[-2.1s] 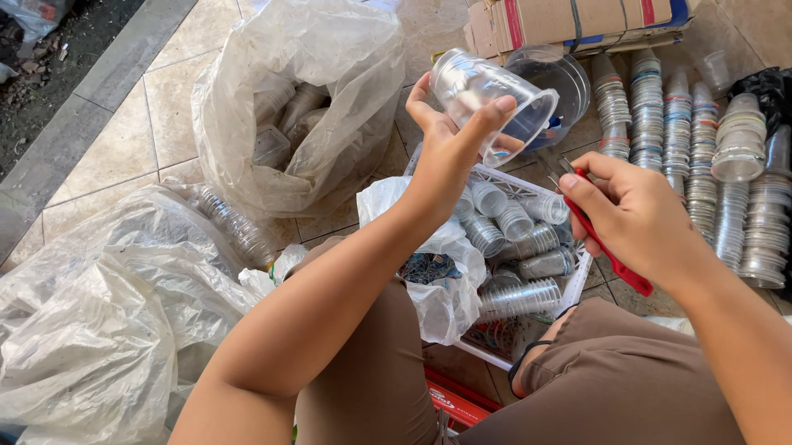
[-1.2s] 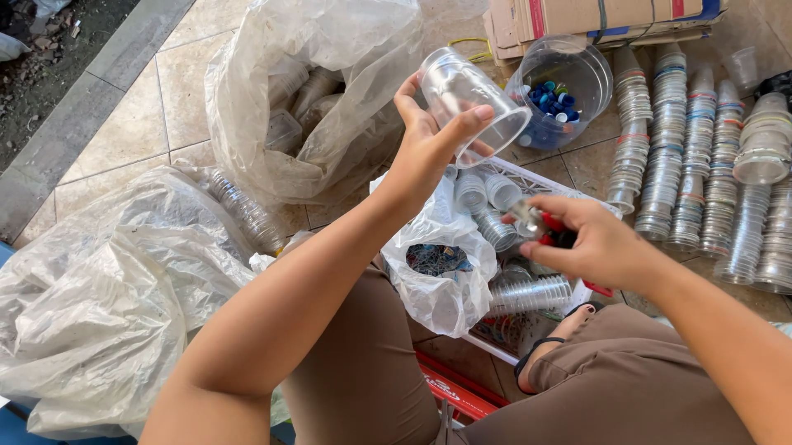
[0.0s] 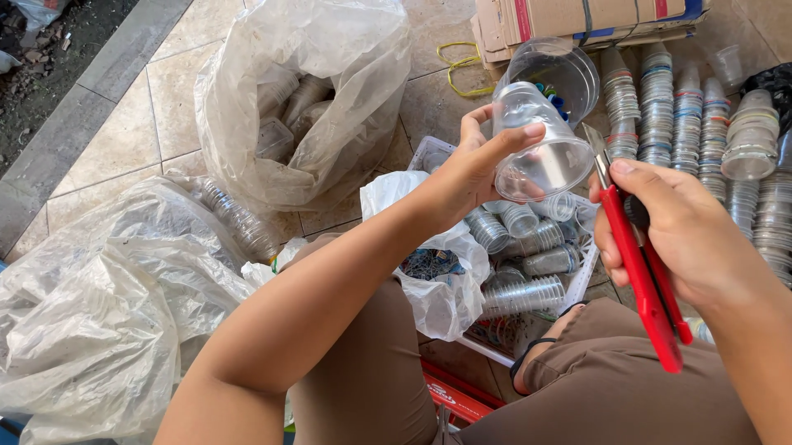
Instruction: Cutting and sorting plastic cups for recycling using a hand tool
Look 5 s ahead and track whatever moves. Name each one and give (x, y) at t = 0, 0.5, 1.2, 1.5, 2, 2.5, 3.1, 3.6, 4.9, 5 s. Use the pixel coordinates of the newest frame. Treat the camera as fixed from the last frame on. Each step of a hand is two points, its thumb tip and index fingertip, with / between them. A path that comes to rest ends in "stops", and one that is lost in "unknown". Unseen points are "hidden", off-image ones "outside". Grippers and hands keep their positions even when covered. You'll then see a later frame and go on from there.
clear plastic cup: (538, 140) (525, 125) (523, 115) (525, 118) (530, 121) (533, 121) (533, 125) (527, 114) stops
left hand: (527, 133)/(505, 108) (522, 126)/(487, 91) (515, 120)/(480, 82) (527, 126)/(476, 89) (529, 130)/(484, 97) (539, 135)/(483, 91) (544, 140)/(481, 93) (537, 135)/(476, 81) (549, 146)/(478, 80) (544, 141)/(475, 78)

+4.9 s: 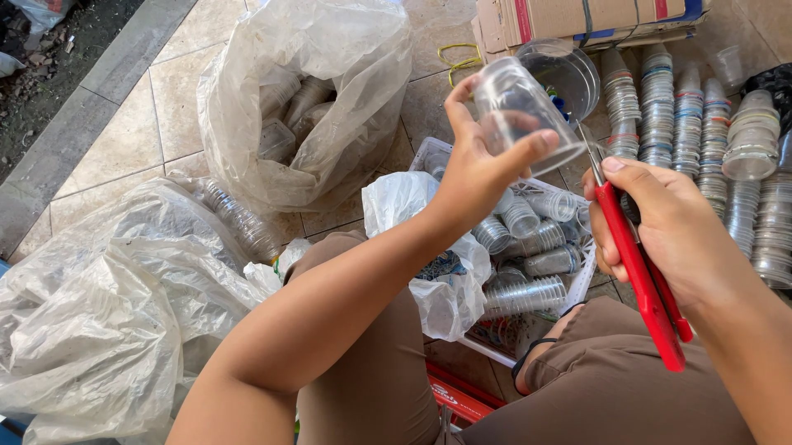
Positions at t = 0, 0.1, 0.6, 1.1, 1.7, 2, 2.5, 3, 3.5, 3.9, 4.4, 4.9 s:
clear plastic cup: (525, 115) (521, 113) (521, 116) (514, 113) (521, 124) (518, 119) (517, 106) (511, 94) (514, 112) (513, 116) (507, 111) (502, 112)
red utility knife: (635, 256) (632, 257) (628, 257) (620, 259) (620, 258) (618, 260) (645, 260) (665, 276) (646, 274) (625, 258) (617, 257) (612, 220)
left hand: (543, 144)/(474, 78) (539, 138)/(471, 77) (546, 140)/(470, 71) (524, 118)/(476, 61) (534, 122)/(485, 71) (531, 121)/(481, 69) (523, 115)/(477, 53) (524, 115)/(469, 25) (527, 124)/(481, 61) (525, 120)/(472, 59) (514, 110)/(461, 56) (493, 99)/(460, 61)
right hand: (616, 163)/(589, 195) (617, 163)/(588, 195) (613, 166)/(588, 198) (603, 168)/(579, 200) (603, 168)/(580, 200) (601, 170)/(579, 203) (619, 164)/(593, 206) (621, 180)/(600, 225) (607, 181)/(588, 221) (597, 173)/(581, 209) (594, 170)/(575, 205) (644, 132)/(602, 169)

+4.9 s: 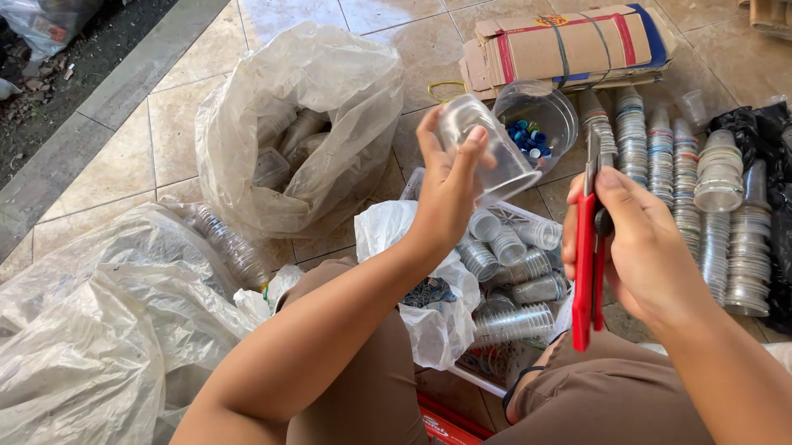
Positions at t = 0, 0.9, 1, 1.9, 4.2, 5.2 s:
clear plastic cup: (486, 150) (519, 197) (519, 197) (491, 170) outside outside
red utility knife: (587, 247) (612, 237) (612, 238) (614, 240) hidden outside
left hand: (478, 138)/(448, 104) (509, 162)/(502, 151) (512, 163)/(502, 151) (472, 145)/(464, 135) (559, 287)/(542, 183) (529, 265)/(516, 176)
right hand: (609, 170)/(575, 201) (564, 207)/(562, 209) (565, 207)/(563, 210) (562, 214)/(560, 212) outside outside

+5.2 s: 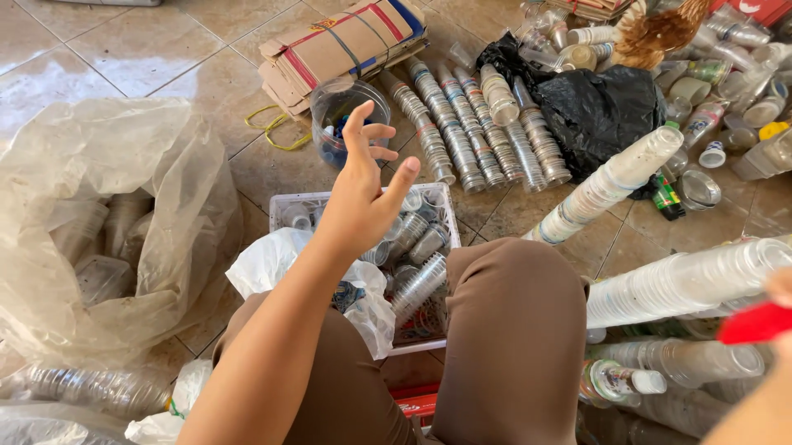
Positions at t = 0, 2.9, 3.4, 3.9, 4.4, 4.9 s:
red utility knife: (757, 324) hidden hidden (478, 77) (423, 181) (411, 201)

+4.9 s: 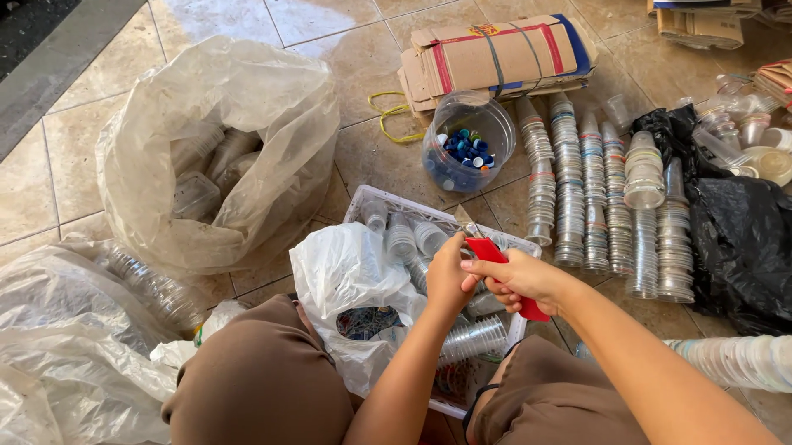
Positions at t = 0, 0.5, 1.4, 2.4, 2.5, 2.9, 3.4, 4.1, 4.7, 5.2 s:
red utility knife: (499, 265) (497, 274) (502, 266) (491, 269) (495, 263) (488, 274) (528, 236) (538, 233) (518, 228) (519, 219)
left hand: (478, 267)/(471, 249) (467, 273)/(466, 261) (487, 284)/(480, 267) (479, 282)/(478, 264) (481, 287)/(477, 266) (471, 278)/(474, 255) (485, 272)/(475, 247) (472, 303)/(467, 293) (386, 251)/(390, 248) (405, 245)/(412, 238)
right hand: (466, 267)/(475, 286) (470, 306)/(480, 298) (487, 301)/(477, 293) (483, 306)/(473, 301) (486, 297)/(476, 294) (487, 308)/(475, 305) (498, 256)/(495, 244) (508, 247)/(507, 235) (508, 248)/(510, 242) (503, 240)/(503, 235)

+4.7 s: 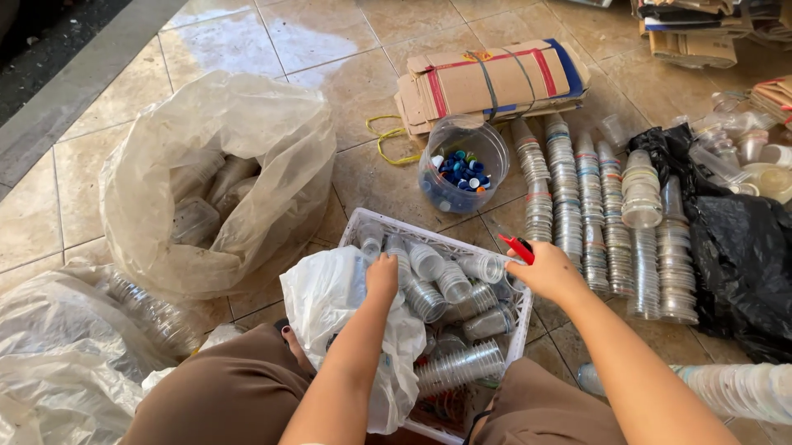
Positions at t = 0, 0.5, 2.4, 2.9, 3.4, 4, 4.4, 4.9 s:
red utility knife: (520, 248) (520, 239) (578, 179) (584, 179) (588, 199) (560, 207) (554, 211) (561, 215)
clear plastic cup: (486, 267) (486, 267) (577, 165) (576, 172) (514, 203) (485, 204) (474, 209) (482, 209)
left hand: (387, 268)/(392, 265) (407, 262)/(414, 255) unknown
right hand: (510, 269)/(512, 262) (505, 260)/(504, 255) (576, 190)/(587, 189) (582, 188)/(593, 184) (543, 210)/(553, 207) (518, 221)/(525, 215) (511, 229)/(517, 220) (517, 230)/(524, 222)

